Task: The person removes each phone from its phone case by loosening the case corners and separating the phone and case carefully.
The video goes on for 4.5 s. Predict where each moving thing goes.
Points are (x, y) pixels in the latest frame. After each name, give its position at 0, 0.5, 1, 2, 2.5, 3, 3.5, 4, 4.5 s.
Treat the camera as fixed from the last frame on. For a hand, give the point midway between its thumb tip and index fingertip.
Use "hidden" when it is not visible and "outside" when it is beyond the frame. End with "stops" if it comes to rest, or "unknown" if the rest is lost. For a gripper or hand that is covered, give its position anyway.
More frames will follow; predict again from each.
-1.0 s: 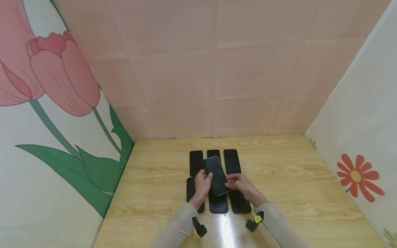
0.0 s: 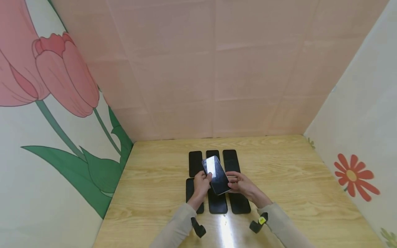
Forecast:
black smartphone with silver edge: (216, 175) (219, 175) (225, 175) (247, 164) (250, 163) stops
black phone case: (215, 177) (215, 177) (212, 177) (215, 180) (216, 181) (217, 182) (217, 183) stops
left hand: (218, 173) (220, 173) (215, 172) (216, 174) (219, 176) (219, 178) (219, 177) (221, 180) (220, 181)
right hand: (234, 180) (237, 182) (243, 181) (264, 171) (266, 169) (266, 167) (268, 166) stops

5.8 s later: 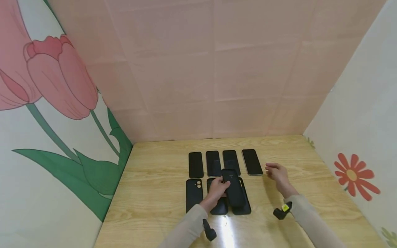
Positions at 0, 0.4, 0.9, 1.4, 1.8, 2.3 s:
black phone case: (234, 187) (243, 189) (251, 192) (258, 195) (261, 194) (263, 196)
left hand: (237, 181) (246, 183) (252, 185) (259, 188) (262, 188) (263, 190)
right hand: (274, 167) (284, 166) (286, 167) stops

